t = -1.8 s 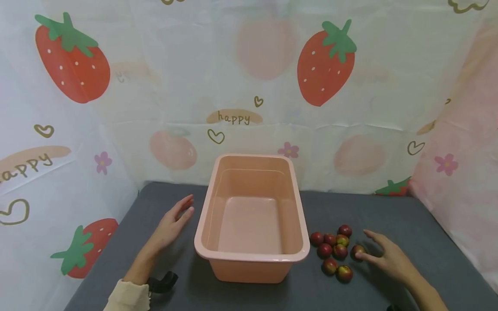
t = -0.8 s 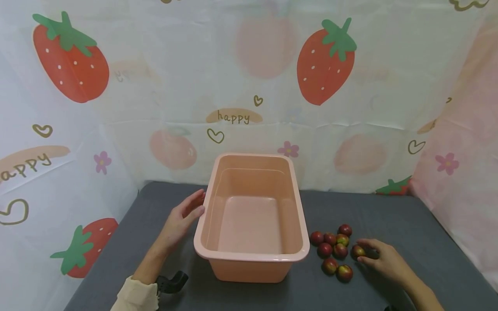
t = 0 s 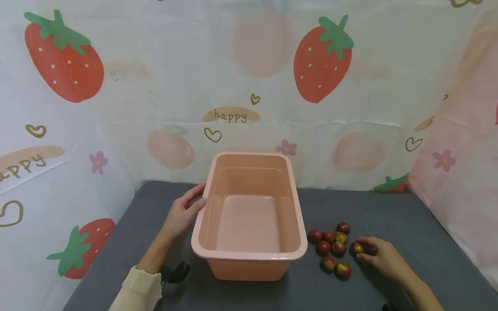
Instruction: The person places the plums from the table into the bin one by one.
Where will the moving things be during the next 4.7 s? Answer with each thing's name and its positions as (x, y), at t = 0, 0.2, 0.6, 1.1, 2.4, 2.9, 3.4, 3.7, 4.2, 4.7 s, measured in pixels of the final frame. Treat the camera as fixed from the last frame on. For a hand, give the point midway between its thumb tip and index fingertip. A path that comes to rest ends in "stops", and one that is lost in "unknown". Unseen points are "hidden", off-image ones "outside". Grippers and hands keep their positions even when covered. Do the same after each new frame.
red and yellow plum: (357, 249) (357, 249) (358, 249) (360, 235) (322, 167) (286, 155) (253, 160) (245, 165) (240, 175) (238, 184)
right hand: (345, 243) (345, 242) (346, 242) (347, 229) (312, 168) (278, 158) (249, 162) (242, 165) (237, 178) (238, 185)

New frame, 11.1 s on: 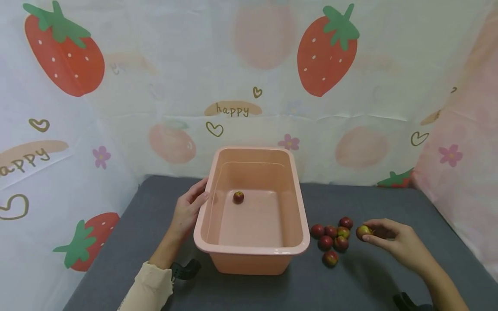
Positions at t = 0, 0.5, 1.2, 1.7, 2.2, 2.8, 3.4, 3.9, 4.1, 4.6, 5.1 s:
red and yellow plum: (363, 232) (359, 215) (352, 186) (335, 173) (316, 159) (297, 146) (268, 144) (252, 155) (248, 160) (244, 168) (249, 173)
right hand: (352, 226) (350, 209) (342, 184) (325, 172) (307, 158) (289, 147) (262, 146) (246, 157) (243, 161) (239, 169) (245, 175)

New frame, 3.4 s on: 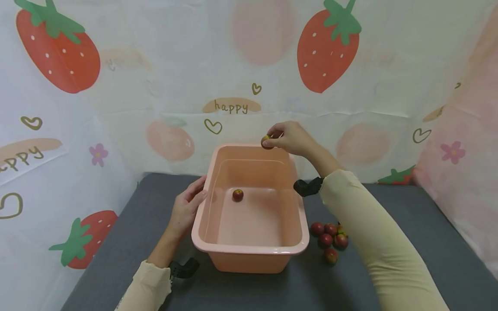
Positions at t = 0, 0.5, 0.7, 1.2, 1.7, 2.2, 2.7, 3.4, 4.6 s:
red and yellow plum: (268, 142) (251, 153) (247, 158) (244, 166) (248, 172) (249, 175) (249, 175) hidden (274, 203)
right hand: (261, 144) (245, 155) (242, 160) (238, 167) (244, 173) (245, 176) (244, 176) (240, 161) (317, 195)

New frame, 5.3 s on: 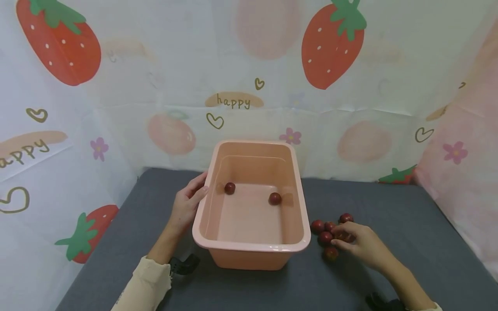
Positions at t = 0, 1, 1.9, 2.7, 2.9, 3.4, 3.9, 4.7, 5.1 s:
red and yellow plum: (331, 253) (329, 255) (330, 254) (337, 245) (338, 236) (340, 215) (337, 192) (312, 157) (297, 148)
right hand: (323, 232) (318, 246) (318, 247) (323, 236) (326, 228) (330, 210) (326, 188) (303, 157) (288, 150)

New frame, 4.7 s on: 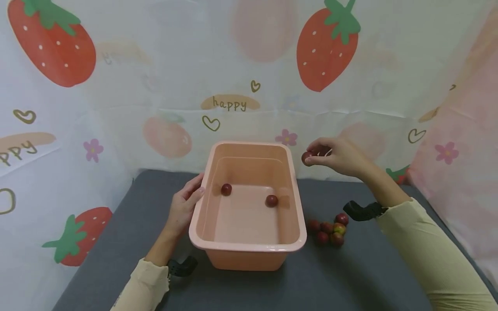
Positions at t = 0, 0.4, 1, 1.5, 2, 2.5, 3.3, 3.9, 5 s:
red and yellow plum: (308, 159) (293, 149) (261, 149) (248, 158) (246, 166) (247, 168) (250, 185) stops
right hand: (299, 159) (284, 151) (254, 151) (241, 159) (240, 167) (241, 169) (243, 157) (259, 148) (318, 183)

